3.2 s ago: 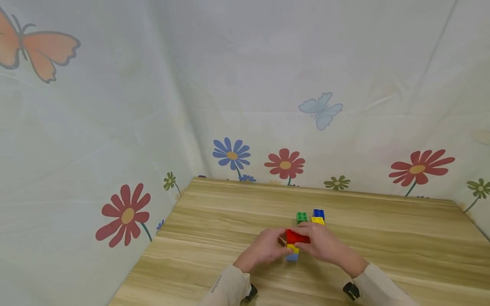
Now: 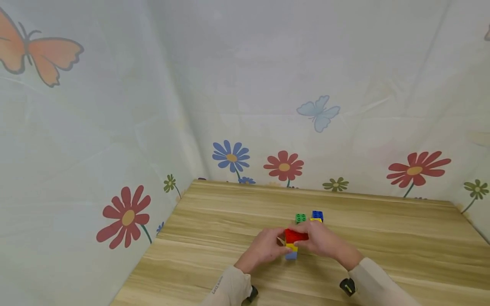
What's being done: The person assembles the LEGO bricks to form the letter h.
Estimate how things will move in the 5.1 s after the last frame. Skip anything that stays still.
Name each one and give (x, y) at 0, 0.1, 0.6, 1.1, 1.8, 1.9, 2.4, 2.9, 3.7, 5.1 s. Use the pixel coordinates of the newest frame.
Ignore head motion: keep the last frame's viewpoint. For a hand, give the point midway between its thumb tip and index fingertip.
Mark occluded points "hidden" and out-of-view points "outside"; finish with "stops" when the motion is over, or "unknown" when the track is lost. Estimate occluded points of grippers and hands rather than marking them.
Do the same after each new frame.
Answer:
yellow and green brick stack: (316, 221) (316, 221) (316, 221) (316, 221) (316, 221) (316, 221) (315, 232) (316, 232) (317, 237) (306, 246)
left hand: (286, 242) (286, 242) (286, 242) (286, 242) (285, 239) (285, 237) (290, 236) (292, 236) (296, 234) (300, 234)
right hand: (285, 234) (285, 234) (284, 235) (287, 234) (307, 226) (310, 225) (310, 222) (306, 224) (307, 230) (302, 240)

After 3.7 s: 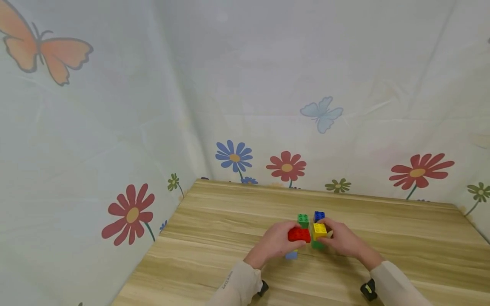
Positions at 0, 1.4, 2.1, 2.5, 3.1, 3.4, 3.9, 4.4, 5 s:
yellow and green brick stack: (319, 235) (312, 245) (313, 247) stops
right hand: (309, 230) (304, 239) (304, 242) stops

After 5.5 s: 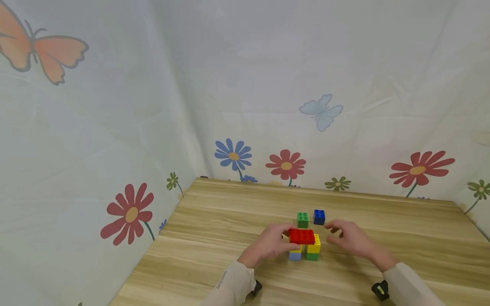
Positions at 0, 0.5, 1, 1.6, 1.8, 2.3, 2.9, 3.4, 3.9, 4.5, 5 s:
dark blue square brick: (319, 217) (319, 217) (319, 217) (320, 219) (320, 219) (322, 222) (320, 221) (316, 224) (310, 230) (306, 231) (303, 231)
right hand: (318, 230) (316, 215) (312, 213) (310, 215) (311, 216) (313, 218) (311, 217) (307, 220) (301, 227) (296, 228) (293, 228)

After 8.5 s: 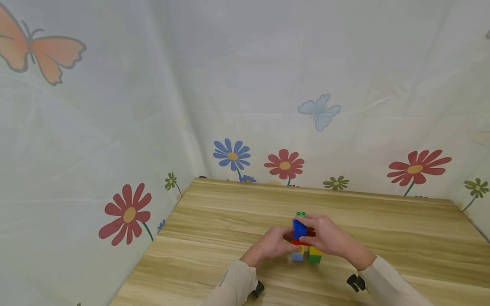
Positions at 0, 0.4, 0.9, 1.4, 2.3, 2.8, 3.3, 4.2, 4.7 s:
right hand: (291, 228) (291, 229) (290, 229) (290, 229) (290, 228) (297, 219) (297, 216) (291, 214) (292, 215)

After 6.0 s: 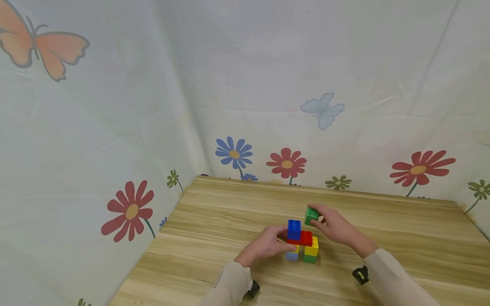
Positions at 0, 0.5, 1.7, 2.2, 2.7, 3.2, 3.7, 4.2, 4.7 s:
green square brick: (312, 217) (312, 213) (300, 215) (296, 218) stops
right hand: (302, 213) (302, 210) (291, 212) (288, 214) stops

